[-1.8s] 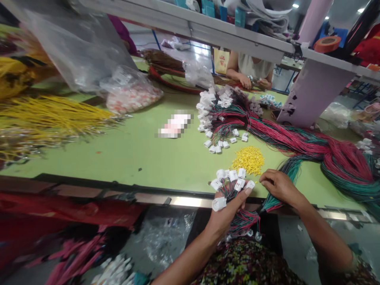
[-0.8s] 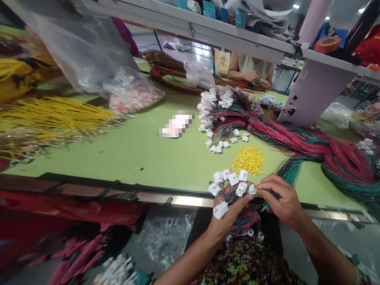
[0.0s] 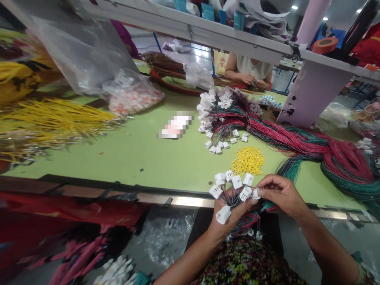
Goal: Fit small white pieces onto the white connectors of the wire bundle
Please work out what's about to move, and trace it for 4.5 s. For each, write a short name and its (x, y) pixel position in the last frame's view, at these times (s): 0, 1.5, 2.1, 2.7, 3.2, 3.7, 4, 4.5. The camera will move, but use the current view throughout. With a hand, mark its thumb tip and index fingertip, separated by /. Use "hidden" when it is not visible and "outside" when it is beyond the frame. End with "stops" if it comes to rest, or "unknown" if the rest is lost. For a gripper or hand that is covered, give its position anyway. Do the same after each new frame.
left hand: (257, 199)/(255, 193) (255, 196)/(252, 187) (253, 190)/(251, 185) (252, 188)/(251, 186) (253, 190)/(249, 185) (252, 187)/(248, 185) (252, 188)/(248, 186) (254, 192)/(250, 187)
right hand: (257, 193)/(257, 190) (261, 187)/(257, 188) (266, 175)/(265, 177) (257, 185)/(257, 188) (254, 191)/(254, 193) (255, 193)/(251, 193) (257, 193)/(251, 193) (259, 189)/(254, 189)

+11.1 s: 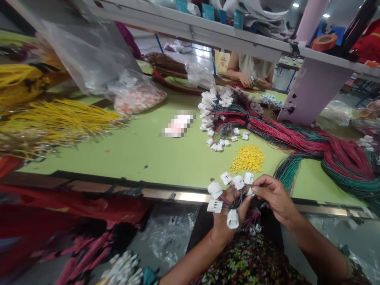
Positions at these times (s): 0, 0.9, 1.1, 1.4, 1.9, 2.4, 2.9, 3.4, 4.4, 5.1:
wire bundle with white connectors: hidden (235, 196) (235, 197) (237, 197) (237, 197) (238, 199) (238, 195) (235, 191) (234, 173) (221, 164)
right hand: (251, 189)/(254, 189) (254, 188)/(253, 188) (256, 190)/(254, 191) (259, 194)/(255, 198) (260, 194)/(258, 198) (258, 200)/(260, 195) (257, 196)/(259, 192) (275, 232)/(274, 226) (240, 187)/(239, 179) (234, 204)/(236, 188)

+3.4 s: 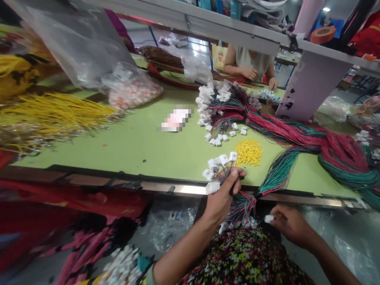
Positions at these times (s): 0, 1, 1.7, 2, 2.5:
wire bundle with white connectors: (233, 184) (231, 164) (219, 157) (217, 169) (216, 173)
left hand: (238, 168)/(242, 171) (279, 124)/(283, 131) (237, 139)/(242, 143) (244, 164)/(250, 166) (250, 175)/(244, 197)
right hand: (272, 222)/(272, 217) (238, 179)/(236, 172) (232, 195)/(234, 180) (250, 210)/(247, 200) (253, 172)/(252, 164)

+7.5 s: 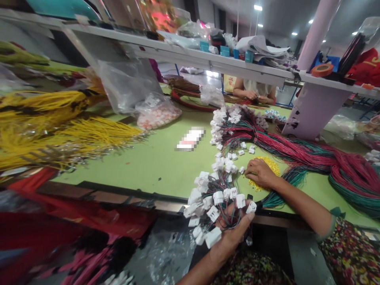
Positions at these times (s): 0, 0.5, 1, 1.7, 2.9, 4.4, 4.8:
right hand: (245, 176)/(246, 177) (240, 181)/(240, 180) (249, 187)/(250, 188) (256, 199)/(256, 200) (256, 202)/(255, 201) (261, 204)/(256, 206) (259, 206)/(256, 207)

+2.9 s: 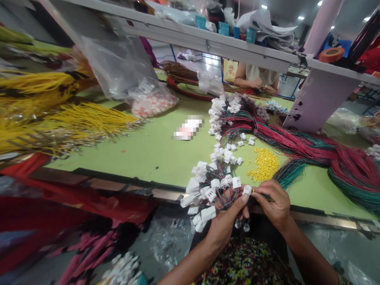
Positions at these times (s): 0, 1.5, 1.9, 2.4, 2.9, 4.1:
left hand: (247, 193)/(249, 191) (253, 199)/(250, 193) (254, 200)/(252, 195) (254, 201)/(252, 195) (244, 195)/(254, 196) (255, 209)/(254, 201)
right hand: (255, 193)/(253, 192) (259, 196)/(255, 197) (257, 197)/(254, 198) (254, 199)/(254, 195) (272, 237)/(272, 238) (256, 181)/(253, 184)

